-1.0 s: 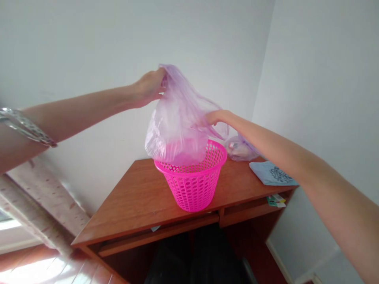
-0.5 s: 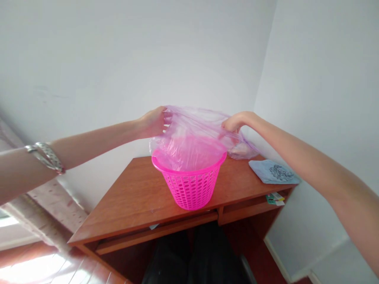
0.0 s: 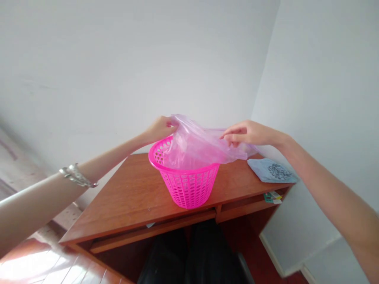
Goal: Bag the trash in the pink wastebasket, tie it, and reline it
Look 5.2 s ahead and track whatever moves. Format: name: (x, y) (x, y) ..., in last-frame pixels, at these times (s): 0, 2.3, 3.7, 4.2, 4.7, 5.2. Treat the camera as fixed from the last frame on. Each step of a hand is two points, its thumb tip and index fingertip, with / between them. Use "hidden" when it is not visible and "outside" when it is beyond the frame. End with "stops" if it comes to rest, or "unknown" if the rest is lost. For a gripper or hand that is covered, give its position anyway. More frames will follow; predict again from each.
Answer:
translucent purple bin liner: (195, 145) (187, 161) (187, 165) (186, 165) (188, 169) (189, 170)
left hand: (180, 127)/(181, 130) (166, 155)/(160, 154) (145, 191)/(146, 185) (147, 185)/(147, 179) (153, 196)/(152, 192) (144, 194)/(149, 189)
right hand: (226, 141)/(220, 142) (211, 153)/(212, 158) unknown

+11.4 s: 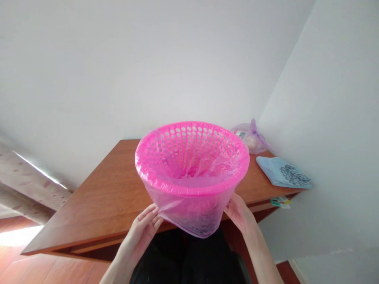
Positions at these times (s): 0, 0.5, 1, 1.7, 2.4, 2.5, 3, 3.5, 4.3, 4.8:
translucent purple bin liner: (192, 183) (191, 183) (191, 175) (193, 179) (193, 186) (192, 185) (194, 183) (207, 189) (195, 184) (188, 177)
pink plastic wastebasket: (192, 174) (192, 174) (192, 174) (193, 172) (193, 177) (193, 177) (194, 173) (201, 176) (194, 171) (188, 167)
left hand: (160, 212)/(159, 204) (154, 204)/(156, 200) unknown
right hand: (226, 191)/(221, 188) (226, 195)/(225, 187) (237, 186)/(233, 183) (172, 144)/(151, 127) (176, 139)/(153, 125) (177, 142)/(155, 130) (203, 131)/(193, 119) (250, 193)/(230, 176) (269, 148)/(257, 142) (258, 156)/(233, 143)

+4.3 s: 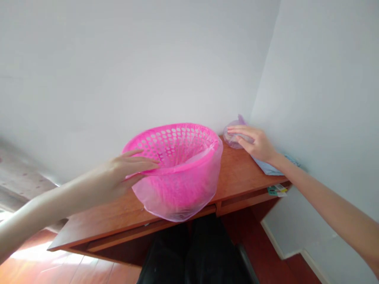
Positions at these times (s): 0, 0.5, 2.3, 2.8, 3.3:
translucent purple bin liner: (178, 175) (168, 168) (173, 165) (174, 166) (177, 166)
pink plastic wastebasket: (178, 166) (171, 162) (175, 159) stops
left hand: (143, 171)/(158, 169) (135, 153)/(147, 134) (139, 167)/(142, 149) (142, 189)/(148, 188) (146, 201)/(146, 197)
right hand: (238, 138)/(227, 134) (225, 145)/(200, 136) (219, 145)/(216, 139) (207, 190)/(206, 187) (202, 199)/(204, 192)

